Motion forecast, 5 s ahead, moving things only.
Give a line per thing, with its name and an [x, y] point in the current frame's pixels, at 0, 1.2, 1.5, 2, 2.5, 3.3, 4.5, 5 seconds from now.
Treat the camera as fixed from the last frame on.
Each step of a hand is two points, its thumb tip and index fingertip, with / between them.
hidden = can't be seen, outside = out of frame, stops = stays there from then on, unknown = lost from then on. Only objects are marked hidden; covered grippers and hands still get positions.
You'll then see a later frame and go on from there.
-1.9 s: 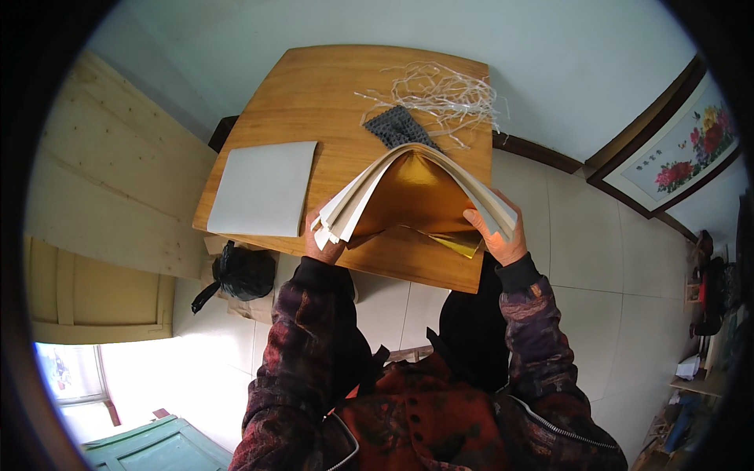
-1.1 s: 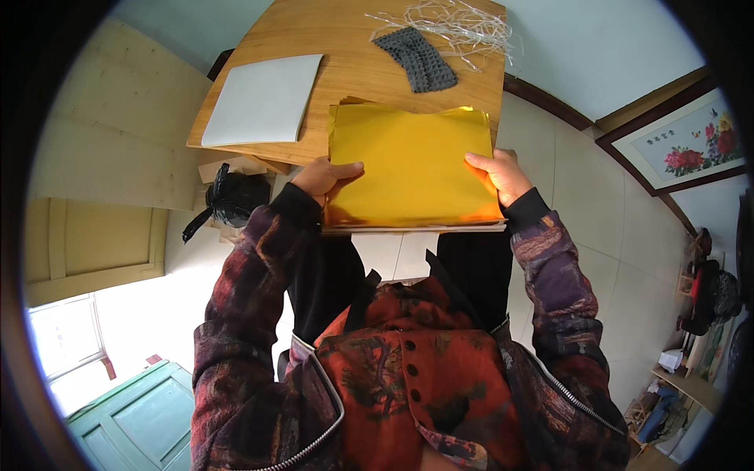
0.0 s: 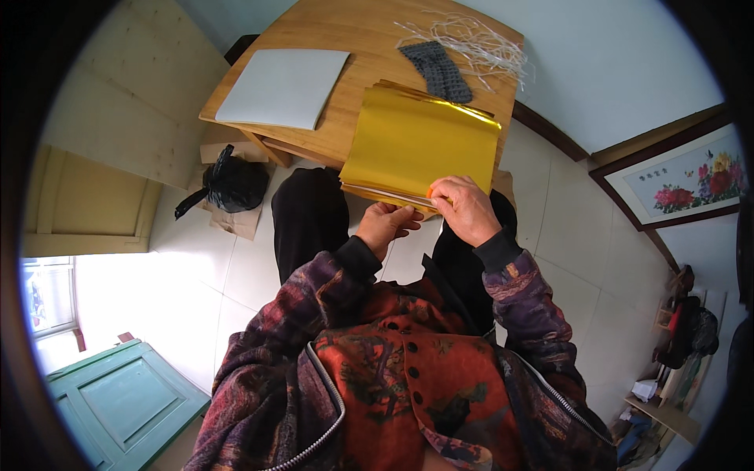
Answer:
right hand: [434, 200]/[439, 199] [437, 196]/[436, 189] [437, 195]/[437, 189] [440, 188]/[435, 177] [431, 192]/[425, 181] [434, 191]/[429, 179] [431, 200]/[422, 190] [431, 207]/[423, 194]

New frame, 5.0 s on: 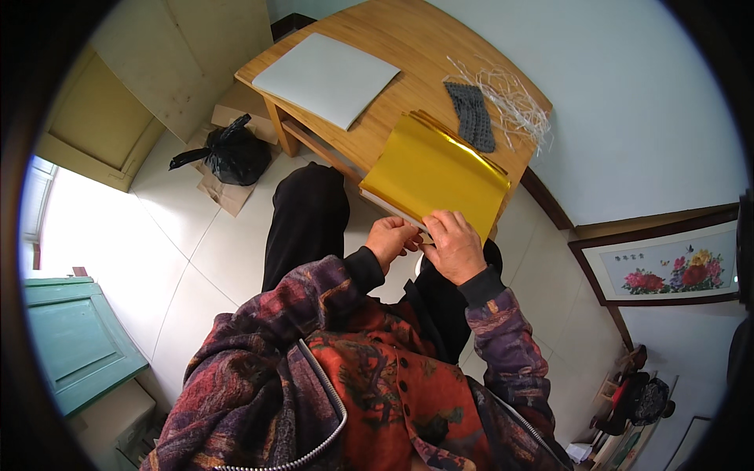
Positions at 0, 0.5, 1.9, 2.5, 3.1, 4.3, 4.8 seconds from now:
stack of gold foil sheets with white backs: [437, 175] [437, 176] [441, 171] [439, 173] [437, 183] [424, 204] [424, 200]
left hand: [415, 228]/[417, 235] [411, 231]/[411, 234] [413, 216]/[423, 221] [411, 219]/[422, 224] [393, 198]/[394, 196] [365, 179]/[369, 181] [379, 197]/[377, 179]
right hand: [432, 237]/[429, 223] [434, 234]/[434, 221] [435, 217]/[431, 205] [435, 223]/[430, 210] [480, 243]/[486, 235] [473, 244]/[479, 237] [454, 237]/[471, 237]

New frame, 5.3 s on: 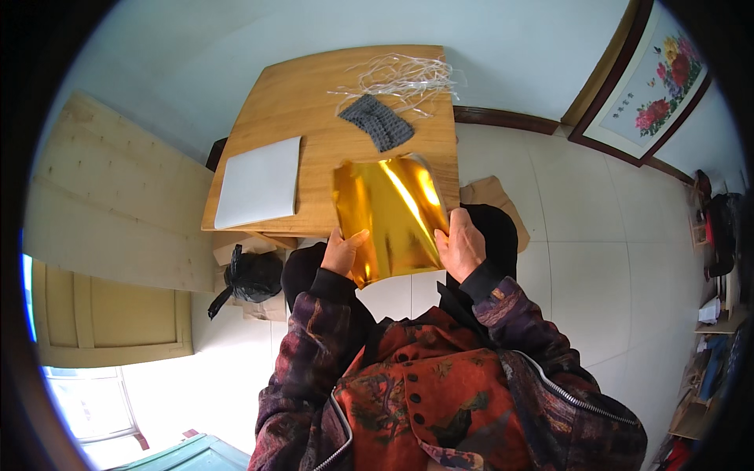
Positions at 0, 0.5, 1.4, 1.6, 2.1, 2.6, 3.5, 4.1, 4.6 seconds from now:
stack of gold foil sheets with white backs: [391, 217] [407, 212] [413, 180] [409, 181] [388, 158] [392, 164] [390, 160] [383, 161] [382, 160]
left hand: [363, 230]/[365, 221] [374, 247]/[370, 230] [366, 206]/[354, 187] [361, 201]/[356, 184] [379, 205]/[360, 184] [379, 201]/[362, 185] [373, 198]/[356, 181] [357, 189]/[348, 180] [357, 193]/[348, 184]
right hand: [438, 231]/[451, 221] [438, 237]/[434, 228] [427, 211]/[436, 174] [424, 211]/[430, 178] [406, 202]/[414, 162] [415, 210]/[421, 174] [418, 212]/[424, 172] [420, 200]/[421, 171] [420, 201]/[421, 172]

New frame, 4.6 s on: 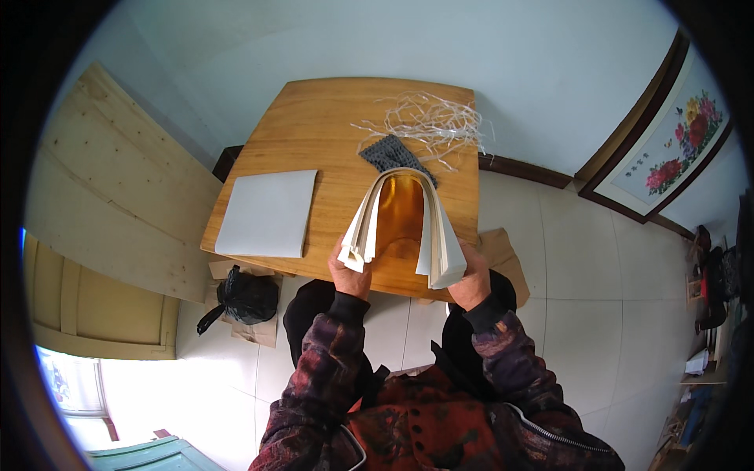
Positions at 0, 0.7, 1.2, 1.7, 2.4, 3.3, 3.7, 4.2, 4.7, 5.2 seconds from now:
stack of gold foil sheets with white backs: [402, 214] [420, 231] [403, 270] [400, 263] [396, 272] [377, 277] [379, 276] [366, 282] [384, 301] [389, 303]
left hand: [371, 244]/[362, 232] [366, 255]/[364, 251] [360, 278]/[357, 269] [337, 230]/[323, 217] [391, 314]/[392, 302] [301, 298]/[337, 294] [361, 326]/[368, 308] [324, 286]/[332, 279] [335, 296]/[345, 281] [334, 297]/[344, 284]
right hand: [436, 263]/[442, 234] [463, 266]/[461, 264] [460, 294]/[450, 292] [449, 301]/[449, 297] [421, 344]/[416, 347] [393, 243]/[394, 205] [392, 241]/[396, 206] [418, 285]/[438, 262] [446, 302]/[460, 280] [460, 305]/[459, 311]

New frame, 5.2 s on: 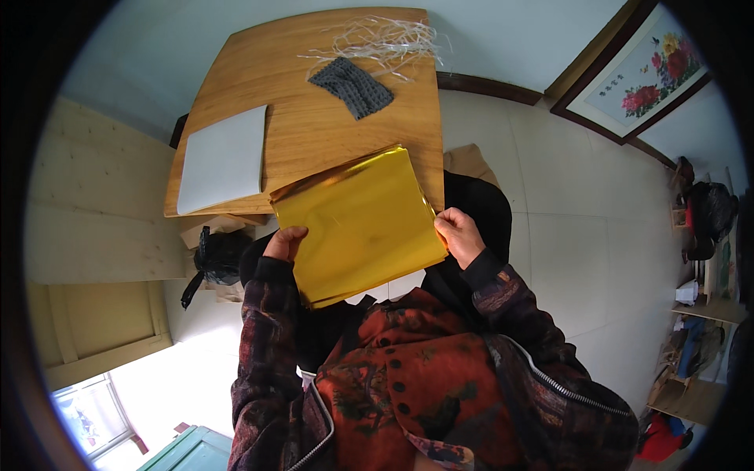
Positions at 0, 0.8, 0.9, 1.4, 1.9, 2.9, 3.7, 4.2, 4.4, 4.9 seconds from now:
right hand: [435, 219]/[435, 225] [440, 215]/[438, 220] [439, 215]/[438, 220] [436, 218]/[438, 220] [426, 222]/[434, 225] [426, 225]/[439, 229] [429, 225]/[445, 227] [435, 225]/[445, 231] [440, 222]/[452, 228] [437, 224]/[451, 227]

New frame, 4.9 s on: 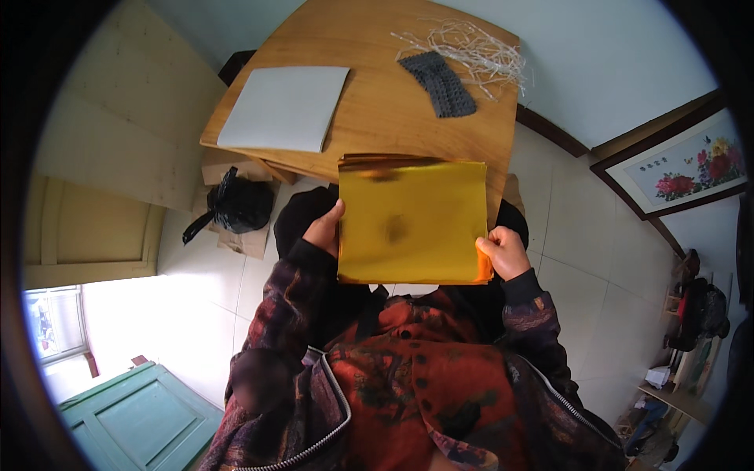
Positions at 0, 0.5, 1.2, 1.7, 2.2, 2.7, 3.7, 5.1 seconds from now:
stack of gold foil sheets with white backs: [412, 220] [411, 221] [408, 219] [409, 205] [426, 146] [402, 193] [386, 206] [335, 120]
left hand: [339, 200]/[362, 199] [354, 216]/[365, 205] [350, 216]/[359, 203] [340, 195]/[348, 178] [383, 101]/[388, 89] [342, 186]/[366, 171] [351, 236]/[345, 208] [288, 142]/[283, 122]
right hand: [477, 240]/[488, 247] [476, 241]/[487, 228] [467, 233]/[459, 228] [468, 225]/[459, 209] [501, 184]/[491, 163] [452, 228]/[446, 213] [459, 231]/[443, 232] [400, 153]/[402, 147]

